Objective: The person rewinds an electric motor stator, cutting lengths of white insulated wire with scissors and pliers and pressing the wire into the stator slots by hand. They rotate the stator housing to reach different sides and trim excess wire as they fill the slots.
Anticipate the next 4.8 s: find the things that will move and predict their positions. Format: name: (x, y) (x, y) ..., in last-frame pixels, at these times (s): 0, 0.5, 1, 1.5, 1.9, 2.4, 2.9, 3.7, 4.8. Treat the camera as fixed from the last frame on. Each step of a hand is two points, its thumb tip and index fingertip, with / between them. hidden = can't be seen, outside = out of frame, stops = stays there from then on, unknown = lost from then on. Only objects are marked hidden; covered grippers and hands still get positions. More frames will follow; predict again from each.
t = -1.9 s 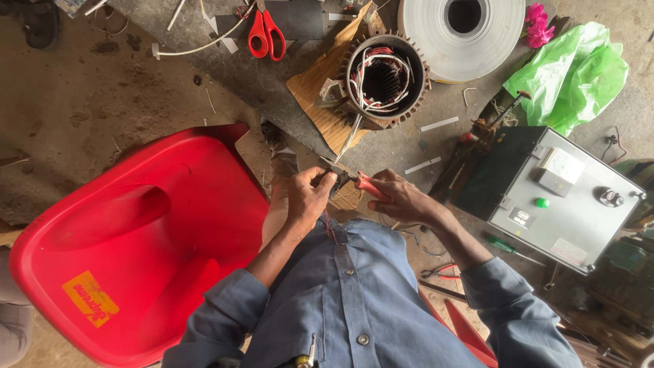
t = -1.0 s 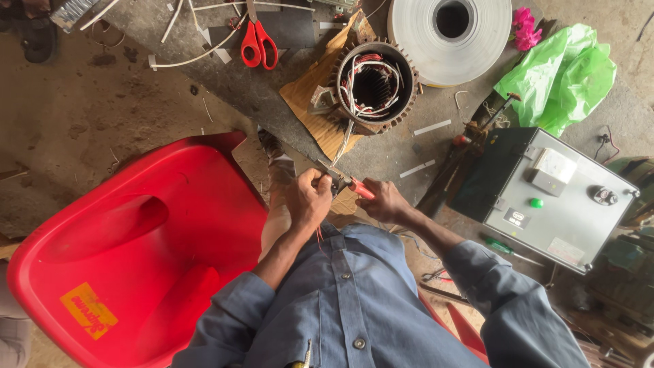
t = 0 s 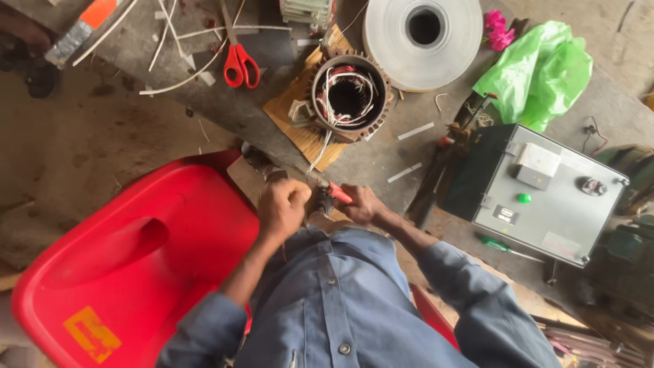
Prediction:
red-handled pliers: (330, 189) (329, 187) (328, 186) (327, 181) (330, 183) (330, 188) (319, 184) (330, 209) (351, 178)
red-handled scissors: (236, 47) (236, 47) (236, 47) (236, 47) (236, 47) (236, 47) (236, 47) (236, 47) (246, 150)
white insulated stator lead wires: (321, 152) (321, 152) (319, 154) (321, 154) (322, 156) (322, 155) (319, 148) (327, 167) (327, 167)
thin red copper wire piece: (284, 248) (287, 243) (290, 238) (288, 237) (291, 235) (288, 240) hidden hidden hidden
left hand: (302, 185)/(301, 191) (299, 187)/(296, 187) (309, 176)/(310, 180) (301, 171)/(301, 178) (308, 173)/(306, 184) (308, 181)/(309, 185) (300, 164)/(292, 167) (238, 54)/(238, 60) (229, 133)/(236, 126)
right hand: (326, 203)/(330, 193) (333, 199)/(341, 193) (336, 202)/(334, 173) (336, 198)/(328, 152) (340, 193)/(336, 163) (336, 202)/(338, 193) (317, 199)/(322, 194) (319, 226)/(330, 200) (261, 188)/(269, 166)

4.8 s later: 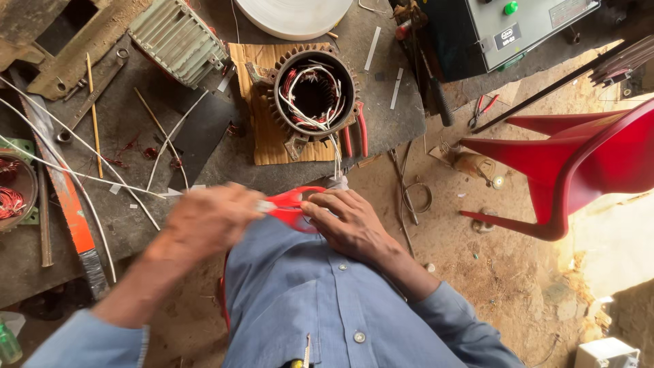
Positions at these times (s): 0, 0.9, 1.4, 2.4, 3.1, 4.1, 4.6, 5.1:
red-handled scissors: (274, 206) (384, 220) (358, 202) (358, 202) (360, 201) (358, 195) (356, 194) (362, 202)
left hand: (251, 211)/(249, 200) (338, 163)/(339, 168) (344, 167)/(344, 165) (347, 169)/(344, 165) (344, 170)/(344, 167) (344, 168)/(343, 163) stops
right hand: (316, 220)/(307, 203) (375, 244)/(384, 213) (353, 230)/(372, 192) (358, 232)/(368, 194) (363, 230)/(370, 194) (351, 217)/(366, 188) (352, 213)/(363, 187) (348, 231)/(372, 193)

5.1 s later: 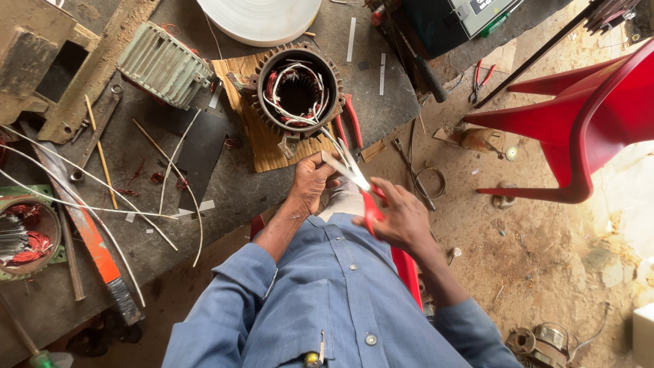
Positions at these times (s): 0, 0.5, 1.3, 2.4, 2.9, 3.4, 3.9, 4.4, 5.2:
red-handled scissors: (366, 191) (369, 169) (352, 146) (360, 147) (358, 146) (363, 141) (361, 147) (377, 153) (368, 201)
left hand: (339, 158)/(342, 156) (346, 166)/(343, 153) (335, 160)/(331, 151) (337, 158)/(337, 157) (338, 157)/(333, 151) (337, 156)/(337, 149) (339, 161)/(337, 154) (335, 157)/(325, 152) (331, 162)/(320, 154)
right hand: (357, 222)/(374, 181) (353, 190)/(366, 159) (342, 167)/(353, 137) (347, 162)/(360, 137) (345, 163)/(357, 137) (346, 158)/(364, 134) (346, 163)/(363, 139) (359, 178)/(374, 152) (365, 225)/(366, 203)

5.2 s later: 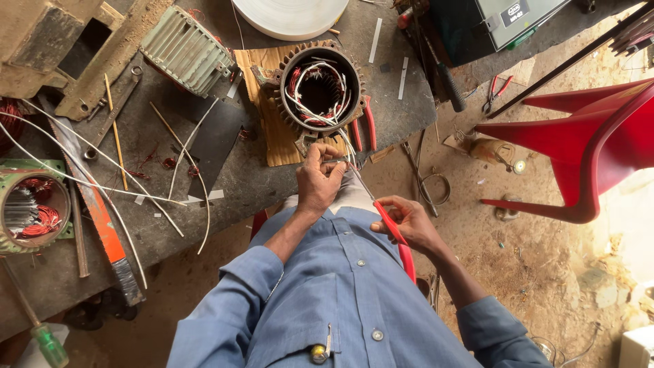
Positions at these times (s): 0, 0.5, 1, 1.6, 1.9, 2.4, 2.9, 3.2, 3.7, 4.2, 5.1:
red-handled scissors: (377, 204) (373, 207) (370, 206) (368, 209) (400, 203) (389, 196) (374, 193) (373, 192) (373, 191) (372, 189) (375, 185)
left hand: (344, 162)/(334, 153) (341, 159)/(331, 158) (339, 159)/(329, 159) (307, 190)/(310, 177) (331, 175)/(331, 171) (349, 170)/(343, 164) (354, 173)/(354, 170) (354, 172)/(358, 166) stops
right hand: (372, 228)/(374, 206) (367, 229)/(367, 207) (364, 226)/(363, 208) (365, 235)/(370, 209) (383, 227)/(401, 198) (374, 220)/(392, 190) (361, 220)/(385, 184) (362, 215)/(384, 184) (386, 217)/(386, 182) (366, 209)/(383, 178) (368, 205)/(384, 178)

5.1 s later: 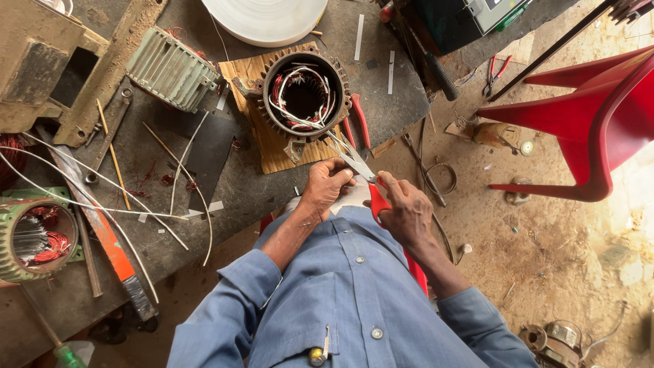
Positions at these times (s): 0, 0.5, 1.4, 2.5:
red-handled scissors: (372, 182) (373, 181) (363, 153) (400, 206)
left hand: (352, 170)/(357, 166) (351, 169)/(355, 164) (353, 155)/(352, 151) (350, 161)/(351, 149)
right hand: (367, 202)/(381, 174) (372, 198)/(381, 175) (355, 168)/(371, 142) (398, 233)/(404, 199)

